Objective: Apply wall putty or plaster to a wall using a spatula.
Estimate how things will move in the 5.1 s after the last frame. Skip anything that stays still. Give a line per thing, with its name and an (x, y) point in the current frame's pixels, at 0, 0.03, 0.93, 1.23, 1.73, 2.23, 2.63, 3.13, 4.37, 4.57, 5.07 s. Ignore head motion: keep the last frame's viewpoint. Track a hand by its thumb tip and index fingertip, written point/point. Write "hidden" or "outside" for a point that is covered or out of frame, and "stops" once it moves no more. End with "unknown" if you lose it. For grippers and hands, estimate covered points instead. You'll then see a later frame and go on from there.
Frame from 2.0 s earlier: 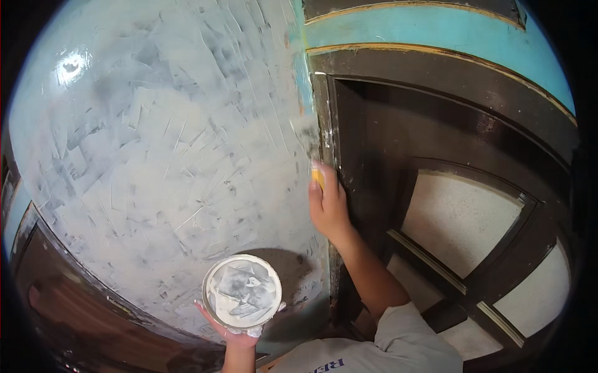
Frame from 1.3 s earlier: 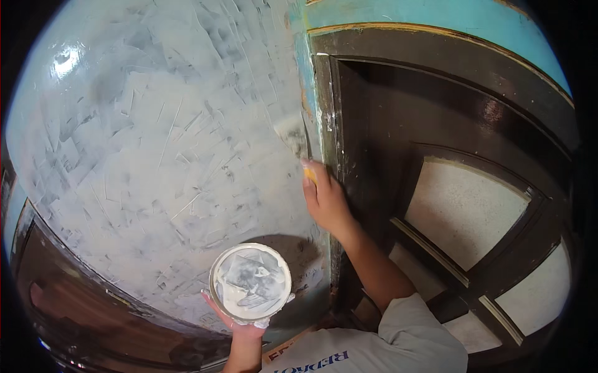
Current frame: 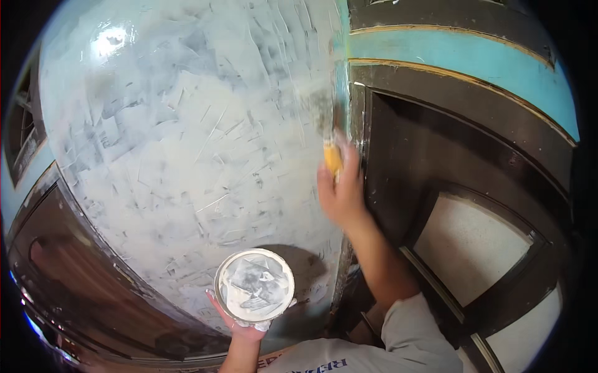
putty knife with yellow handle: (326, 133) (329, 106) (318, 95) (328, 213) (354, 148) (284, 27) (310, 235) outside (248, 16) outside (282, 239)
round tub of white putty: (254, 285) (256, 285) (254, 284) (254, 283) (245, 285) (246, 292) (248, 285) (243, 290) (236, 291) (226, 295) (224, 292)
right hand: (327, 171)/(342, 142) (325, 142)/(340, 110) (321, 130)/(328, 108) (326, 236)/(334, 220) (345, 179)/(356, 157) (289, 60)/(299, 34) (308, 255)/(314, 240) (298, 40)/(304, 6) (248, 59)/(263, 23) (221, 0)/outside (282, 257)/(285, 240)

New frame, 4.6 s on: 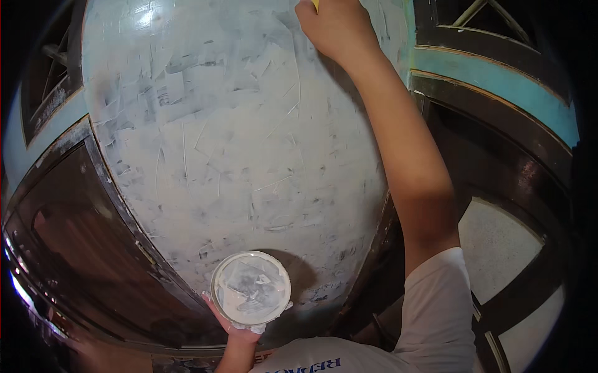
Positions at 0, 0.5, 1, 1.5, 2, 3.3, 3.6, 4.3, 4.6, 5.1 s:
putty knife with yellow handle: (315, 3) (311, 236) outside (289, 154) (317, 173) (344, 185) (334, 235) (318, 239) (317, 242) (342, 257)
round tub of white putty: (250, 288) (247, 285) (239, 285) (226, 288) (225, 294) (259, 295) (252, 301) (240, 304) (233, 303) (233, 297)
left hand: (205, 295)/(230, 266) (202, 293)/(227, 267) (195, 295)/(216, 267) (186, 300)/(206, 270) (196, 314)/(201, 282) (247, 324)/(233, 288) (273, 331)/(217, 313) (237, 328)/(207, 303) (198, 316)/(216, 288) (242, 327)/(198, 302)
right hand: (313, 6)/outside (309, 254)/(316, 237) outside (287, 186)/(297, 161) (310, 202)/(328, 179) (337, 216)/(350, 195) (329, 254)/(339, 237) (319, 253)/(324, 257) (318, 253)/(321, 259) (332, 266)/(335, 262)

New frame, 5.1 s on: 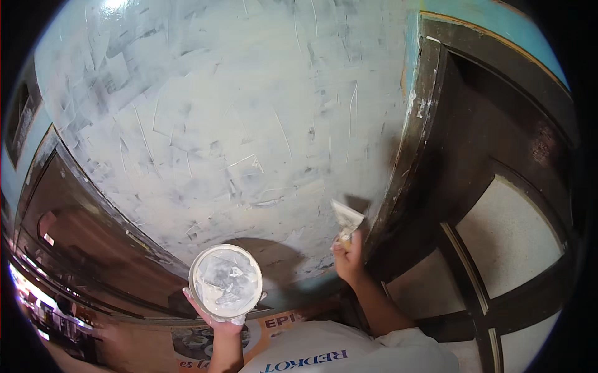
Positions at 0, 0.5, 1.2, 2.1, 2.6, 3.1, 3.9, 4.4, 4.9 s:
putty knife with yellow handle: (346, 231) outside (346, 95) (360, 168) (381, 154) (385, 140) (278, 52) (322, 239) outside
left hand: (237, 312)/(191, 288) (185, 291)/(203, 262) (188, 293)/(204, 261) unknown
right hand: (335, 241)/(339, 236) outside (345, 130)/(358, 104) (355, 196)/(367, 178) (377, 182)/(389, 165) (379, 179)/(391, 153) (284, 93)/(298, 54) (317, 257)/(329, 242) unknown

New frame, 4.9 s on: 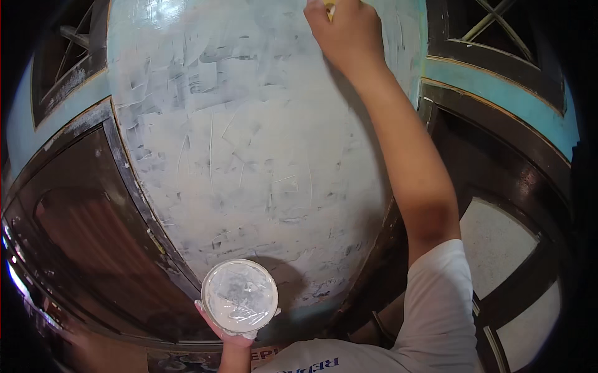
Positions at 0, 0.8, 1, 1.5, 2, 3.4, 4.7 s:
putty knife with yellow handle: (329, 6) (323, 220) (325, 256) (311, 227) (292, 187) (221, 65) (283, 252)
round tub of white putty: (240, 296) (240, 290) (240, 289) (240, 293) (230, 292) (222, 293) hidden
left hand: (196, 305)/(219, 276) (197, 300)/(221, 272) (198, 298)/(224, 270) (199, 301)/(220, 273) (190, 302)/(213, 273) (184, 310)/(200, 280) unknown
right hand: (320, 2)/outside (315, 244)/(326, 227) (322, 274)/(331, 262) outside (290, 218)/(300, 194) (225, 101)/(222, 89) (289, 273)/(285, 269)

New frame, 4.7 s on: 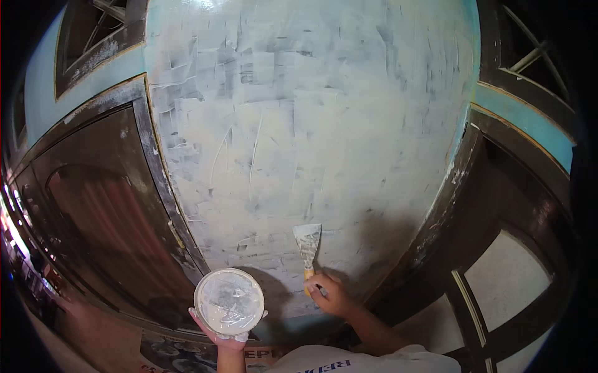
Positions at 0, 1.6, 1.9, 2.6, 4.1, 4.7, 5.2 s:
putty knife with yellow handle: (308, 261) (240, 179) (236, 223) (229, 194) (252, 227) (257, 224) (252, 271)
round tub of white putty: hidden (230, 303) (216, 309) (218, 310) (226, 308) (225, 307) (221, 300)
right hand: (311, 284)/(308, 278) (243, 223)/(232, 216) (243, 262)/(229, 255) (236, 232)/(222, 224) (256, 262)/(243, 254) (259, 261)/(244, 251) (289, 286)/(262, 280)

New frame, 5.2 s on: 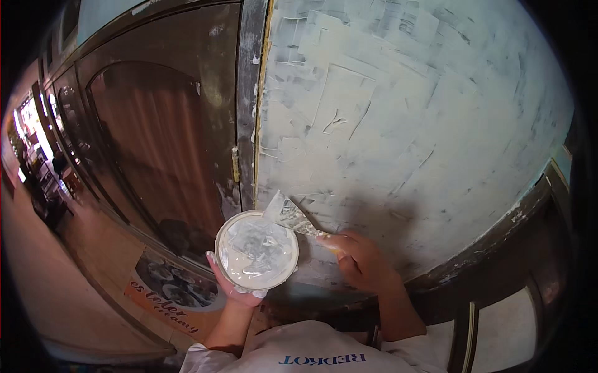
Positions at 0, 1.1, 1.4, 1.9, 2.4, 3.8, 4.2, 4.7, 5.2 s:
putty knife with yellow handle: (310, 230) (310, 242) (326, 213) (311, 193) (323, 192) (310, 214) (306, 224) (288, 199) (300, 201)
round tub of white putty: (256, 250) (262, 250) (266, 252) (257, 258) (255, 254) (244, 270) (232, 274) (230, 273) (227, 271)
left hand: (207, 254)/(239, 229) (213, 254)/(243, 230) (217, 255)/(247, 231) (212, 262)/(239, 238) (209, 260)/(235, 236) (200, 283)/(222, 254) (193, 294)/(203, 264) unknown
right hand: (342, 259)/(319, 245) (336, 255)/(330, 241) (321, 251)/(312, 231) (296, 227)/(297, 209) (309, 225)/(309, 200) (302, 244)/(304, 228) (293, 249)/(295, 237) (280, 231)/(279, 216) (285, 233)/(285, 220)

